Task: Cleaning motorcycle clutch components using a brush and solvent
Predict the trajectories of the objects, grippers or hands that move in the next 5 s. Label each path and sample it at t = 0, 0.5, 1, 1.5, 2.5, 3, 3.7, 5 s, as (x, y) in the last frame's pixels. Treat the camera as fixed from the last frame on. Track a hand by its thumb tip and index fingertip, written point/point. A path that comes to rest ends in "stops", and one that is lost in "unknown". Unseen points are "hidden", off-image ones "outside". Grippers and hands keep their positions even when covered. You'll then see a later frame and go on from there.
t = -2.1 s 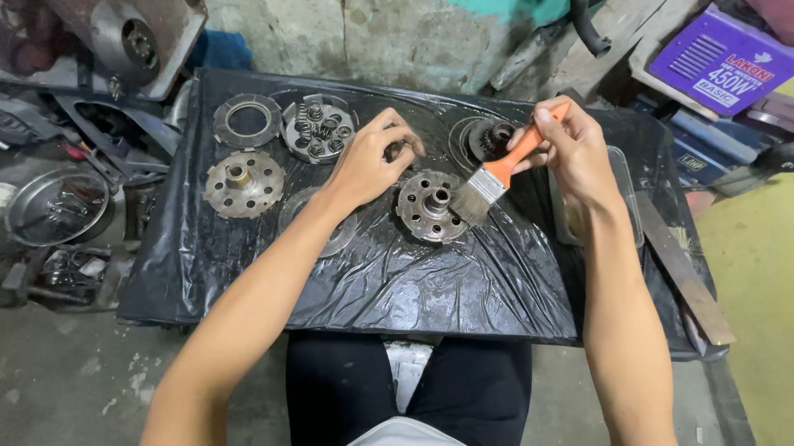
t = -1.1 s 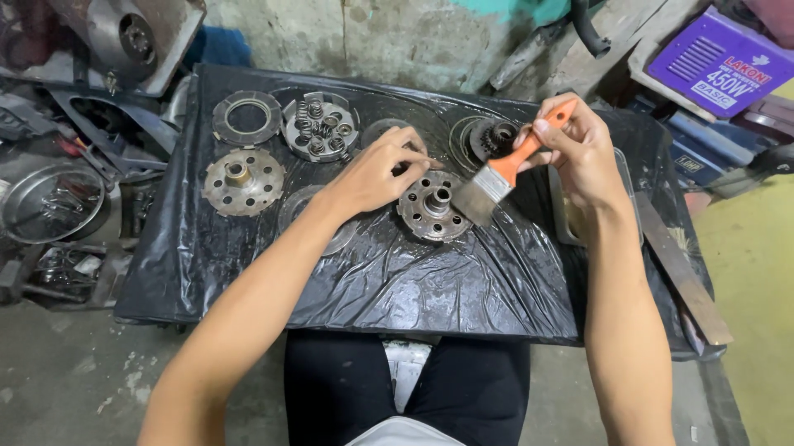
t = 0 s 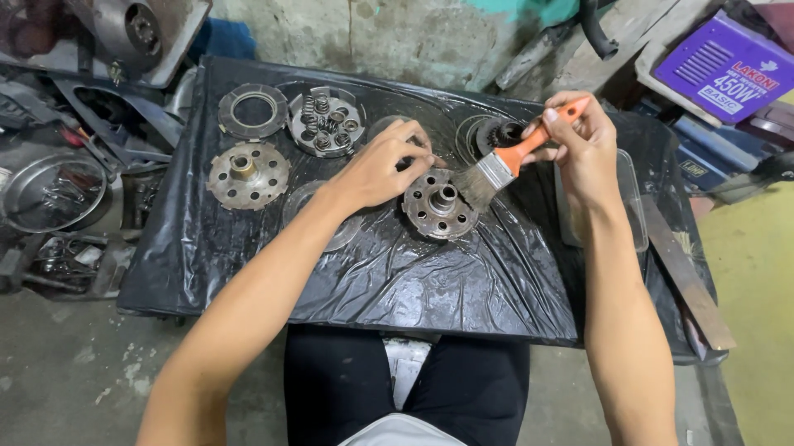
left hand: (431, 162)/(433, 169) (433, 169)/(438, 168) (439, 245)/(446, 156) (442, 255)/(458, 152) (453, 258)/(454, 148) (426, 140)/(437, 160) (433, 147)/(452, 147) (441, 143)/(460, 147)

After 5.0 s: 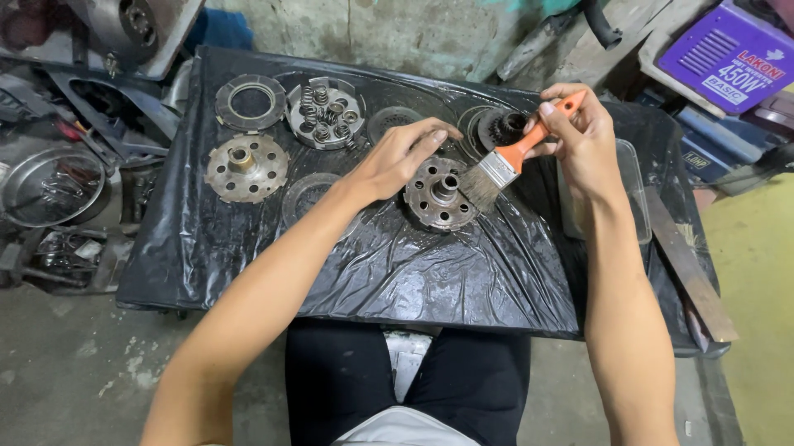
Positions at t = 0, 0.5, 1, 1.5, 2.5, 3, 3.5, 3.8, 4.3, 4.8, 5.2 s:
orange-handled paintbrush: (517, 151) (520, 148) (520, 146) (524, 143) (525, 135) (523, 132) (523, 131) (520, 137) (521, 139) (521, 137) (525, 134)
left hand: (443, 134)/(462, 138) (440, 131)/(457, 136) (441, 142)/(454, 118) (431, 139)/(445, 154) (433, 140)/(440, 155) (432, 133)/(437, 156) (431, 134)/(436, 156) (430, 132)/(436, 155) (429, 131)/(436, 154) (430, 131)/(437, 155) (420, 151)/(442, 156)
right hand: (542, 106)/(545, 97) (546, 102)/(552, 96) (547, 103)/(554, 101) (557, 99)/(564, 100) (558, 96)/(568, 94) (556, 95)/(567, 92) (555, 95)/(567, 92) (548, 102)/(558, 100) (551, 100)/(558, 99) (553, 100)/(563, 95) (557, 97)/(567, 94)

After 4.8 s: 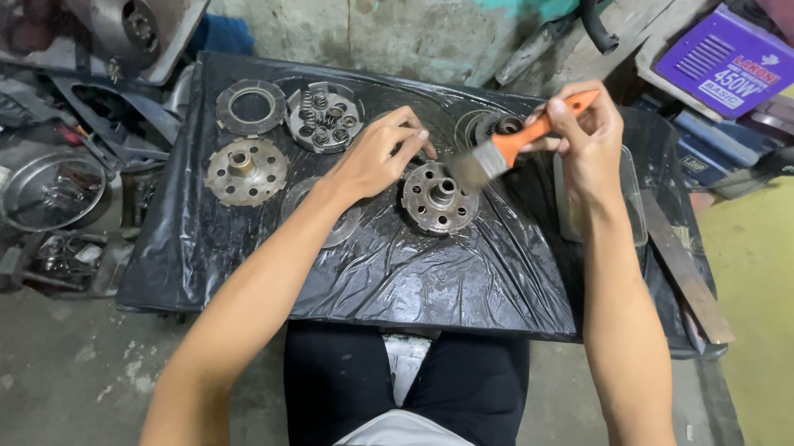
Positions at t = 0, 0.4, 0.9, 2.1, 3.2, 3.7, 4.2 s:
left hand: (427, 134)/(434, 158) (418, 154)/(439, 159) (438, 243)/(448, 120) (425, 156)/(428, 161) (422, 142)/(415, 159) (423, 141)/(418, 159) (424, 142)/(421, 161)

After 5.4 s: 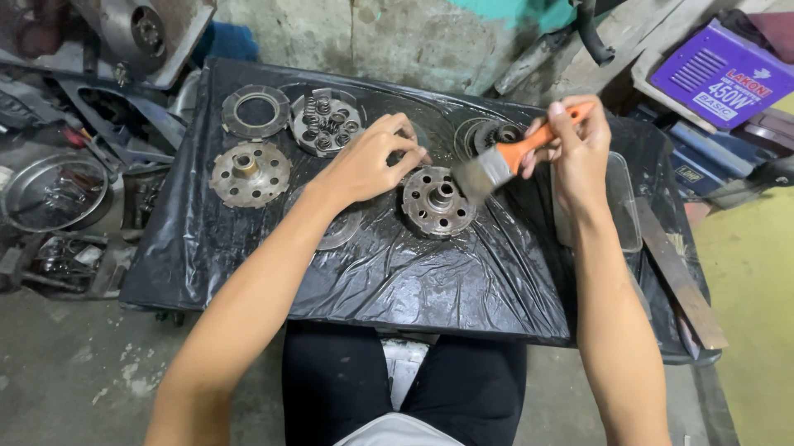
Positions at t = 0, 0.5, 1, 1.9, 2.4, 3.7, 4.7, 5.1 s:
orange-handled paintbrush: (519, 150) (518, 149) (517, 138) (516, 145) (512, 151) (488, 138) (483, 140) (482, 141)
left hand: (423, 152)/(409, 170) (422, 147)/(410, 164) (421, 146)/(411, 164) (427, 245)/(438, 167) (424, 243)/(440, 167) (422, 134)/(431, 136) (430, 142)/(442, 129) (400, 122)/(413, 107)
right hand: (558, 106)/(560, 103) (559, 105)/(560, 102) (560, 104)/(563, 101) (555, 105)/(558, 105) (548, 108)/(551, 107) (525, 115)/(530, 109) (520, 120)/(523, 115) (521, 117)/(524, 116)

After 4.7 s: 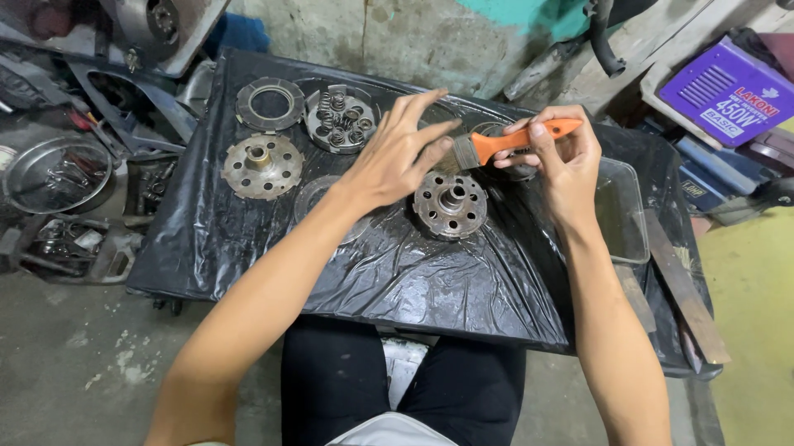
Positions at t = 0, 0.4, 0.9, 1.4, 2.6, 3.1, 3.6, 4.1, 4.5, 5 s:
left hand: (448, 143)/(457, 131) (415, 122)/(430, 108) (416, 103)/(427, 105) (415, 103)/(427, 98) (421, 128)/(424, 122) (352, 107)/(360, 97) (322, 104)/(325, 89) (343, 100)/(336, 86) (340, 98)/(331, 96) (339, 100)/(329, 98)

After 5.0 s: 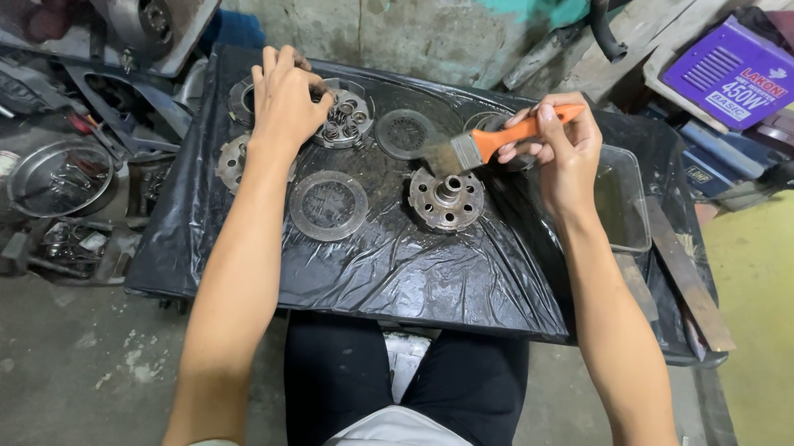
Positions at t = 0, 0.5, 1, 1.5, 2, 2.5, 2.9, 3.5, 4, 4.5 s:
orange-handled paintbrush: (499, 140) (500, 139) (499, 142) (492, 141) (495, 136) (493, 135) (486, 141) (530, 155) (520, 142) (515, 142)
left hand: (332, 94)/(322, 92) (329, 88)/(321, 95) (362, 96)/(349, 92) (362, 87)/(357, 86) (357, 88)/(362, 83) (356, 84)/(358, 81) (356, 85)/(358, 86) (357, 92)/(363, 89) stops
right hand: (542, 107)/(542, 111) (543, 107)/(542, 111) (542, 108)/(542, 112) (533, 110)/(533, 112) (536, 108)/(536, 111) (534, 108)/(534, 110) (524, 116)/(524, 114) (568, 101)/(570, 110) (565, 100)/(566, 105) (563, 99)/(560, 108)

